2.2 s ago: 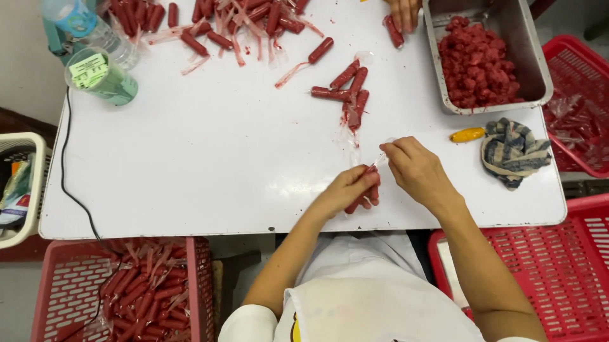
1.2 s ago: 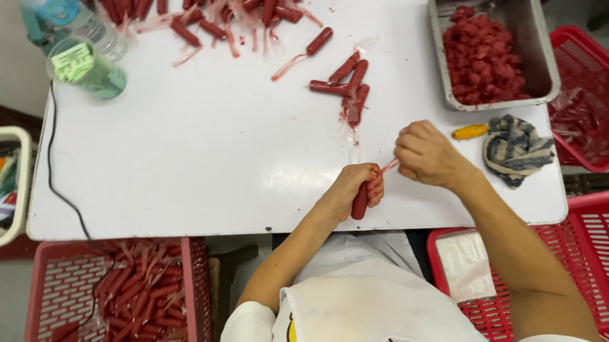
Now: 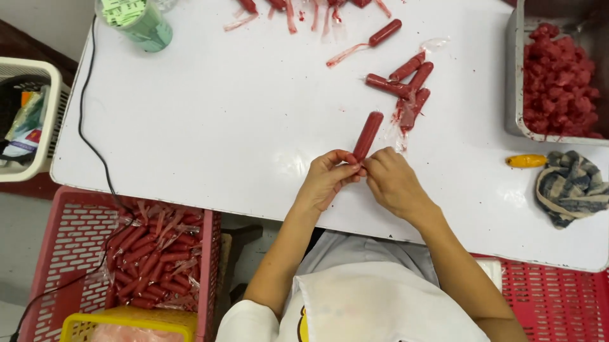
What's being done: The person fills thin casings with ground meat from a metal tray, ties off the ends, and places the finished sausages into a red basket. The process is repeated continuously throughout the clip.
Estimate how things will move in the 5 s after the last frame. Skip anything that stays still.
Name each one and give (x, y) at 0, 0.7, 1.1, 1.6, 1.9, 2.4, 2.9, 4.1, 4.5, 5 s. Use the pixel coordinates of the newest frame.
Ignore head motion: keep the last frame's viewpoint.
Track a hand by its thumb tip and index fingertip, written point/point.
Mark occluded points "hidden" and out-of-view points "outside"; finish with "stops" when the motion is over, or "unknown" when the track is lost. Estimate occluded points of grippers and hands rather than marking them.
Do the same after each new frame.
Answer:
red sausage in clear casing: (367, 137) (376, 190) (365, 176) (398, 181) (394, 193) hidden hidden hidden hidden hidden
red sausage in clear casing: (414, 109) (414, 109) (414, 109) (414, 109) (414, 109) (404, 120) (438, 191) (379, 181) (375, 187) (380, 181)
left hand: (359, 167)/(356, 160) (374, 172)/(372, 171) (358, 169)/(359, 170) (406, 179)/(405, 171) (408, 190)/(404, 191) (228, 200)/(214, 190) (446, 183)/(446, 195) (391, 171)/(388, 164) (376, 168)/(374, 167) (383, 163)/(385, 164)
right hand: (368, 173)/(367, 172) (381, 170)/(377, 162) (369, 172)/(362, 165) (413, 170)/(412, 169) (433, 160)/(436, 159) (394, 146)/(395, 144) (451, 180)/(456, 183) (404, 168)/(394, 170) (386, 173)/(380, 163) (390, 167)/(385, 159)

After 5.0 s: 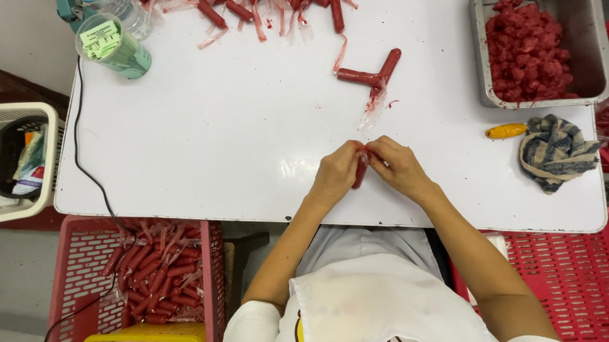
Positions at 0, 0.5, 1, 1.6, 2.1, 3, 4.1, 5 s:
red sausage in clear casing: (360, 171) (365, 162) (318, 173) (360, 144) hidden hidden hidden hidden
red sausage in clear casing: (358, 77) (358, 77) (358, 77) (358, 77) (343, 96) (356, 163) (417, 198) (363, 164)
left hand: (359, 153)/(362, 153) (375, 158)/(369, 157) (332, 162)/(333, 159) (370, 143)/(374, 142) (215, 196)/(201, 187) (366, 162)/(365, 160) (443, 177)/(429, 182) (378, 158)/(375, 160)
right hand: (370, 156)/(363, 149) (376, 147)/(375, 153) (353, 120)/(342, 115) (389, 144)/(379, 146) (351, 123)/(351, 120) (389, 123)/(390, 131) (439, 187)/(449, 178) (436, 150)/(432, 114)

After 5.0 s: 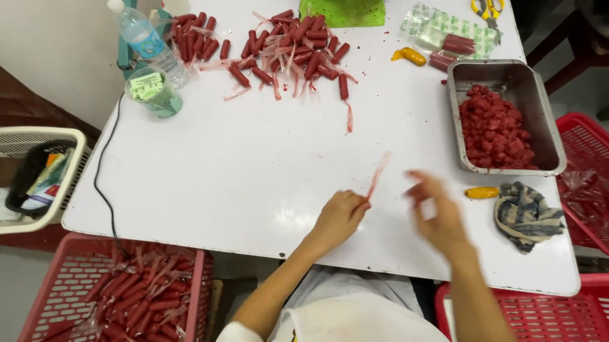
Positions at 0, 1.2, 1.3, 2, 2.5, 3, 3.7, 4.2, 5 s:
red sausage in clear casing: (354, 209) (388, 215) (395, 215) (357, 211) (388, 225) (236, 236) hidden hidden hidden
red sausage in clear casing: hidden hidden hidden hidden hidden hidden hidden (343, 98) (381, 178)
short red sausage in clear casing: hidden hidden hidden hidden hidden hidden hidden (312, 84) (314, 130)
lumpy red sausage in clear casing: hidden hidden hidden hidden hidden hidden hidden (323, 97) (338, 145)
left hand: (367, 205)/(366, 207) (394, 218)/(393, 219) (399, 219)/(397, 221) (354, 207)/(354, 213) (396, 223)/(396, 224) (245, 229)/(247, 228) (270, 206)/(265, 199) (268, 207)/(268, 202) (378, 189)/(382, 155)
right hand: (417, 202)/(412, 171) (404, 225)/(400, 219) (408, 222)/(408, 211) (361, 209)/(358, 204) (414, 205)/(415, 206) (410, 191)/(408, 191) (345, 73)/(341, 70) (333, 108)/(338, 101) (381, 171)/(380, 176)

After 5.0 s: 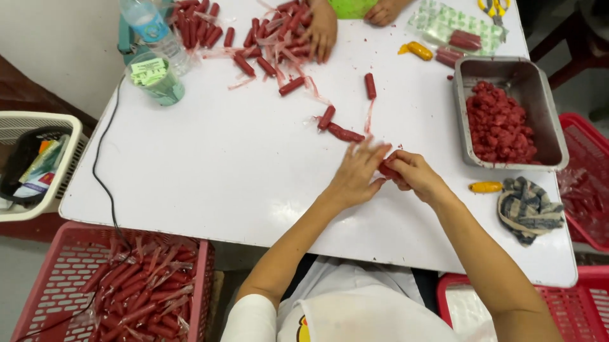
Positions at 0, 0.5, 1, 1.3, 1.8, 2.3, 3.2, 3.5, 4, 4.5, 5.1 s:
red sausage in clear casing: (388, 169) (345, 186) (370, 199) (382, 223) (348, 206) (402, 236) (364, 188) (335, 189) (383, 243) (368, 216) (394, 215)
left hand: (385, 181)/(390, 146) (354, 191)/(354, 181) (379, 201)/(381, 200) (402, 209)/(401, 221) (351, 202)/(353, 211) (420, 222)/(415, 231) (371, 193)/(372, 191) (347, 209)/(352, 209) (378, 242)/(379, 236) (373, 208)/(371, 202) (393, 217)/(390, 217)
right hand: (388, 163)/(387, 167) (370, 173)/(371, 171) (398, 197)/(390, 192) (425, 201)/(418, 199) (359, 209)/(364, 208) (451, 205)/(455, 204) (387, 197)/(376, 168) (384, 202)/(377, 197) (393, 230)/(379, 223) (384, 218)/(378, 218) (403, 222)/(400, 211)

